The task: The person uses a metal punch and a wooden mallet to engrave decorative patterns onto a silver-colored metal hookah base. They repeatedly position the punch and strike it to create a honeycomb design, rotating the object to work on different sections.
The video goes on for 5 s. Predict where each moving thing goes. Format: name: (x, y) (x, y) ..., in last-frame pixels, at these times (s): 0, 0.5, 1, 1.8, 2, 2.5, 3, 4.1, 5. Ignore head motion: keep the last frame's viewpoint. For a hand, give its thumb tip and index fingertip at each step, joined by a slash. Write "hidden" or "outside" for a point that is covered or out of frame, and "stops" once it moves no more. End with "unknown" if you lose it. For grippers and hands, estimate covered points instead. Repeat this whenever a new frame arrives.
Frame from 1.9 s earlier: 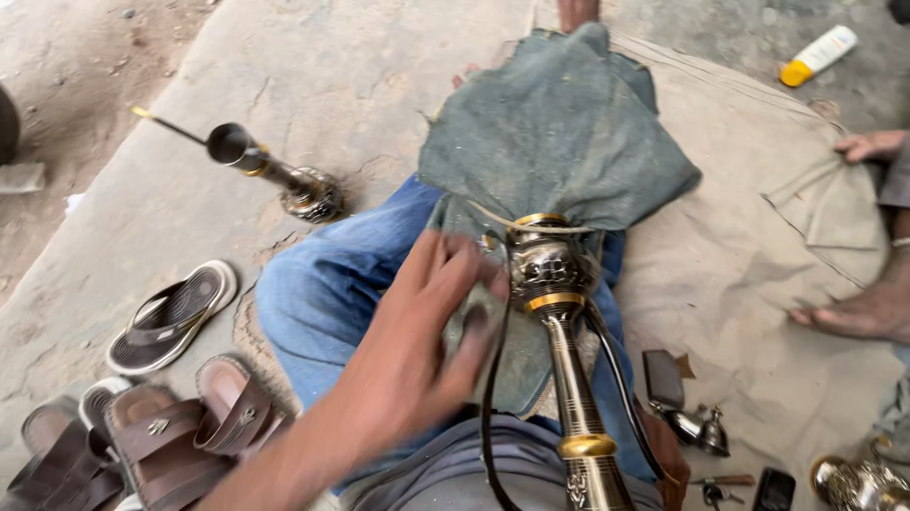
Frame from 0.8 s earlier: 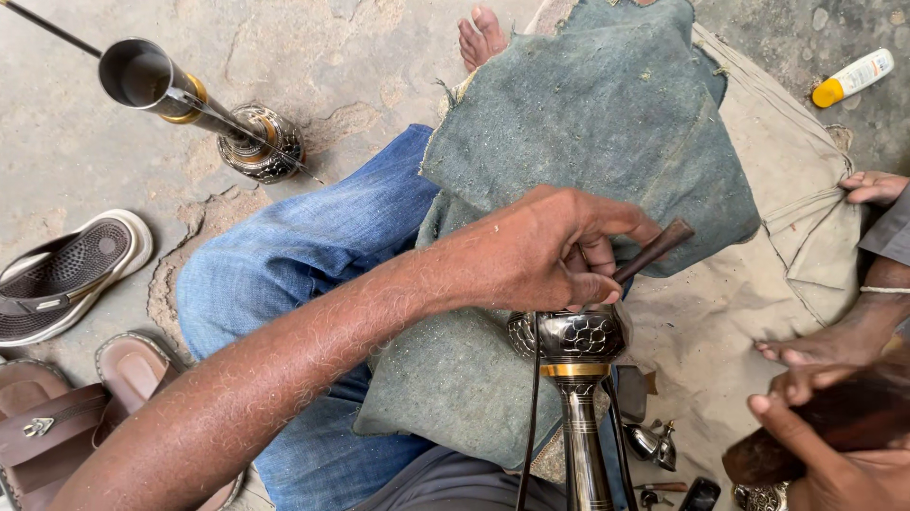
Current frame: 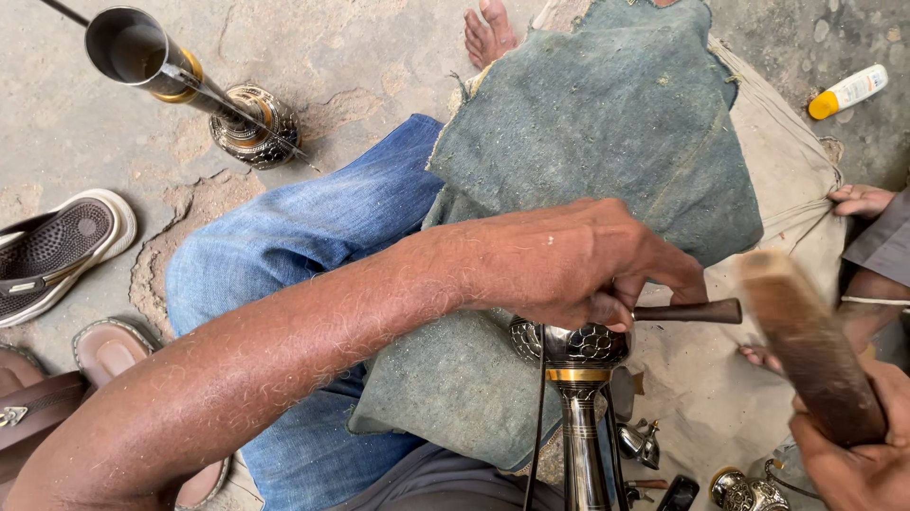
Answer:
dark metal punch: (685, 312) (662, 333) (619, 277) (642, 314) (638, 325) (622, 413) (603, 463) (861, 347) (789, 362)
wooden mallet stick: (810, 348) (873, 456) (893, 207) (894, 464) outside (873, 489) outside (795, 430) (842, 500)
left hand: (630, 331)/(714, 294) (601, 345)/(675, 318) (584, 323)/(616, 274) (597, 351)/(649, 294) (592, 365)/(651, 307) (565, 407)/(652, 399) (570, 447)/(635, 461) (802, 351)/(857, 348) (716, 331)/(787, 360)
right hand: (793, 413)/(805, 377) (817, 432)/(878, 412) (805, 360)/(827, 341) (805, 383)/(846, 352) (817, 411)/(867, 379) (761, 502)/(795, 483) outside (727, 456)/(752, 446) (740, 477)/(764, 490)

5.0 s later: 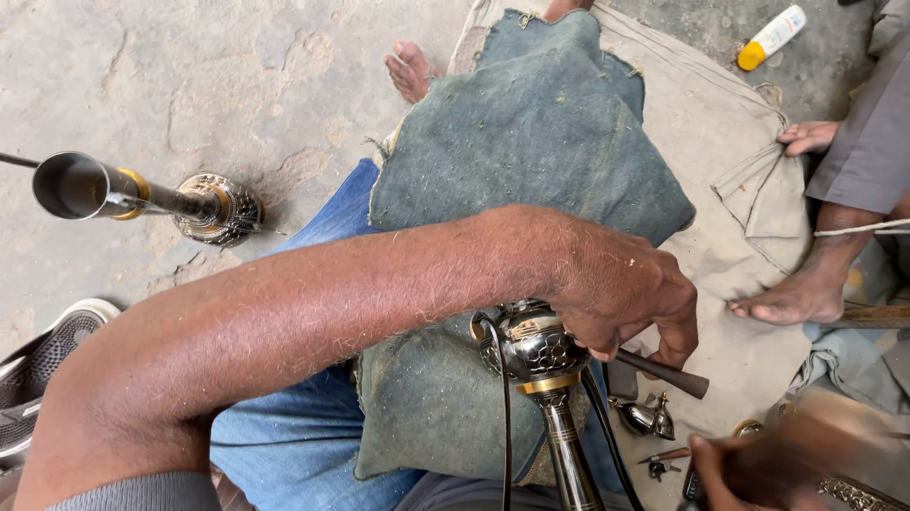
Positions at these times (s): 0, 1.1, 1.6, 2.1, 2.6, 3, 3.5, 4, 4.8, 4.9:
dark metal punch: (658, 370) (633, 322) (626, 347) (618, 372) (610, 335) (618, 339) (608, 355) (600, 345) (571, 334) (571, 336)
wooden mallet stick: (796, 454) (796, 419) (787, 408) (824, 472) (795, 478) (788, 410) (775, 402) (786, 375) (774, 398) (788, 358)
left hand: (596, 355)/(660, 367) (588, 345)/(640, 331) (575, 355)/(640, 347) (560, 367)/(633, 375) (568, 347)/(632, 342) (574, 358)/(641, 339) (551, 365)/(613, 351) (545, 357)/(605, 340) (526, 362)/(572, 327) (530, 357)/(573, 326)
right hand: (706, 451)/(730, 458) (695, 443)/(719, 431) (725, 444)/(749, 434) (704, 455)/(739, 426) (735, 429)/(760, 427) (703, 437)/(726, 423) (700, 428)/(729, 403) (699, 423)/(722, 403) (719, 384)/(744, 381) (730, 392)/(755, 389)

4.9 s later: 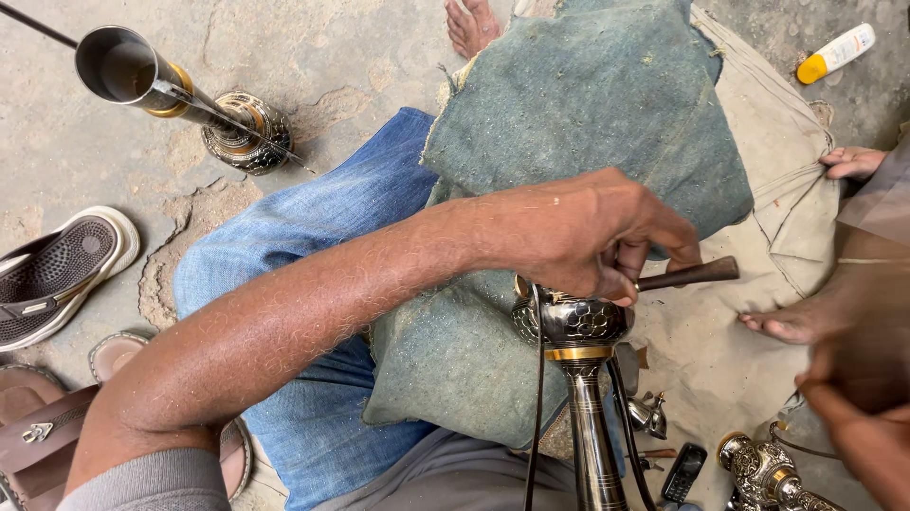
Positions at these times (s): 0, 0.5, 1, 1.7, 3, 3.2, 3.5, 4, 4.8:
dark metal punch: (684, 275) (637, 313) (666, 361) (676, 414) (644, 398) (644, 403) (631, 400) (591, 409) (569, 413)
wooden mallet stick: (867, 348) (849, 405) (890, 322) outside (891, 365) (863, 359) (833, 347) (832, 286) (791, 393)
left hand: (631, 294)/(686, 266) (604, 357)/(637, 299) (634, 397)/(680, 335) (654, 445)/(697, 394) (634, 443)/(643, 384) (633, 450)/(646, 391) (630, 444)/(632, 392) (597, 447)/(586, 407) (586, 454)/(564, 405)
right hand: (793, 376)/(823, 376) (796, 433)/(814, 395) (844, 431)/(869, 395) (855, 445)/(873, 399) (909, 435)/outside (909, 428)/outside (902, 409)/(898, 342) (889, 413)/(878, 340) outside

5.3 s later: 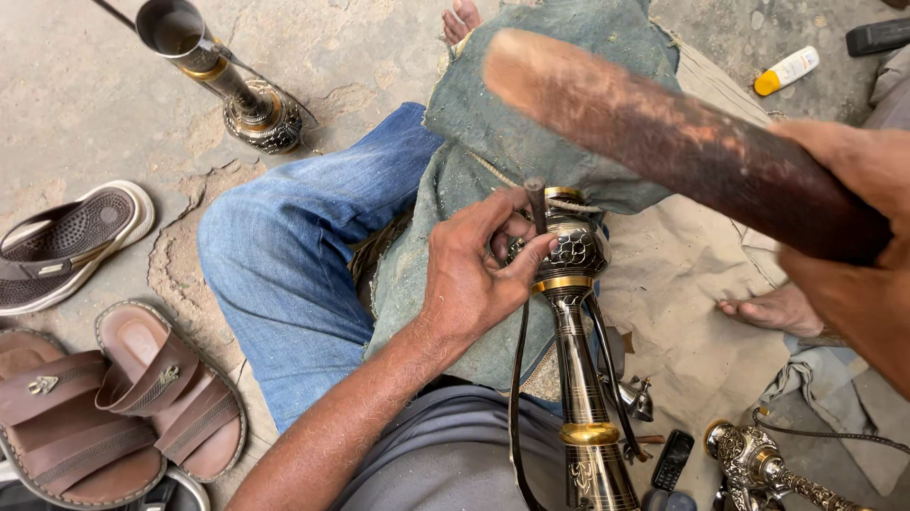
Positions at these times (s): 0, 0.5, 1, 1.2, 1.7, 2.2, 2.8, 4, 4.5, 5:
dark metal punch: (537, 209) (528, 227) (519, 245) (522, 242) (531, 235) (635, 268) (674, 300) (600, 214) (603, 203) (616, 221)
wooden mallet stick: (697, 149) (676, 232) (671, 239) (677, 243) (677, 201) (823, 290) (767, 373) (831, 305) (768, 189) (814, 221)
left hand: (549, 243)/(531, 205) (547, 258)/(524, 244) (548, 260)/(524, 242) (548, 262)/(531, 240) (556, 260)/(532, 247) (612, 285)/(644, 248) (638, 298)/(705, 288) (593, 249)/(600, 200) (599, 240)/(607, 188) (609, 258)/(621, 200)
right hand: (770, 210)/(755, 135) (779, 259)/(760, 178) (759, 283)/(760, 224) (755, 286)/(763, 231) (750, 281)/(777, 240) (770, 363)/(791, 326) (710, 390)/(738, 385) (734, 366)/(758, 367) (772, 258)/(763, 265) (769, 317)/(800, 285)

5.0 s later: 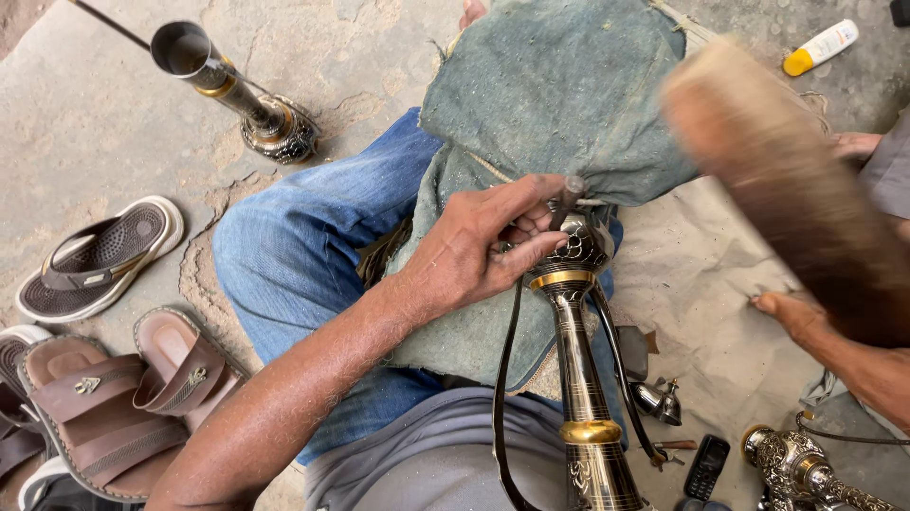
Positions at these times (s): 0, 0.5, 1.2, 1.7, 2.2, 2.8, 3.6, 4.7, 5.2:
dark metal punch: (564, 204) (592, 247) (580, 233) (589, 259) (629, 300) (701, 224) (742, 253) hidden (616, 256)
wooden mallet stick: (803, 199) (737, 305) (760, 301) (736, 316) (809, 392) (877, 344) (860, 359) (737, 299) (848, 333)
left hand: (561, 243)/(567, 182) (572, 270)/(598, 222) (570, 273)/(586, 224) (579, 284)/(598, 244) (590, 302)/(638, 282) (662, 257)/(714, 206) (697, 263)/(759, 240) (339, 264)/(327, 206) (622, 290)/(621, 247)
right hand: (758, 303)/(792, 268) (754, 361)/(778, 323) (755, 357)/(789, 306) (762, 369)/(781, 336) (712, 381)/(749, 376) (801, 380)/(837, 352) (783, 337)/(802, 341) (702, 334)/(720, 324) (789, 394)/(809, 366)

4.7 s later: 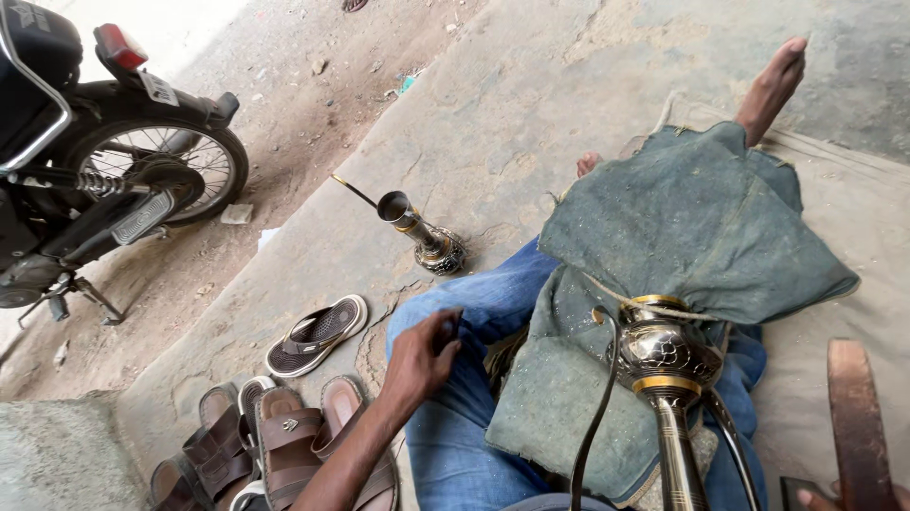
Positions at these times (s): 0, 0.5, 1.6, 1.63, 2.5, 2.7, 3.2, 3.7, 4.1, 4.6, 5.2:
dark metal punch: hidden (638, 343) (706, 321) (708, 322) (755, 302) (804, 331) (839, 345) (814, 335) (777, 318) (721, 305) (747, 307)
wooden mallet stick: (859, 426) outside (877, 345) (906, 338) outside outside outside (881, 393) outside outside (888, 354)
left hand: (466, 336)/(463, 301) (645, 368)/(640, 337) (703, 349)/(707, 316) (704, 349)/(710, 315) (746, 332)/(746, 315) (771, 351)/(814, 317) (815, 324)/(857, 332) (787, 329)/(827, 320) (754, 335)/(780, 305) (734, 332)/(722, 302) (741, 331)/(752, 297)
right hand: (819, 460)/(844, 453) outside outside outside outside (892, 480)/outside (881, 424)/(906, 418) (893, 439)/(907, 425) outside outside outside

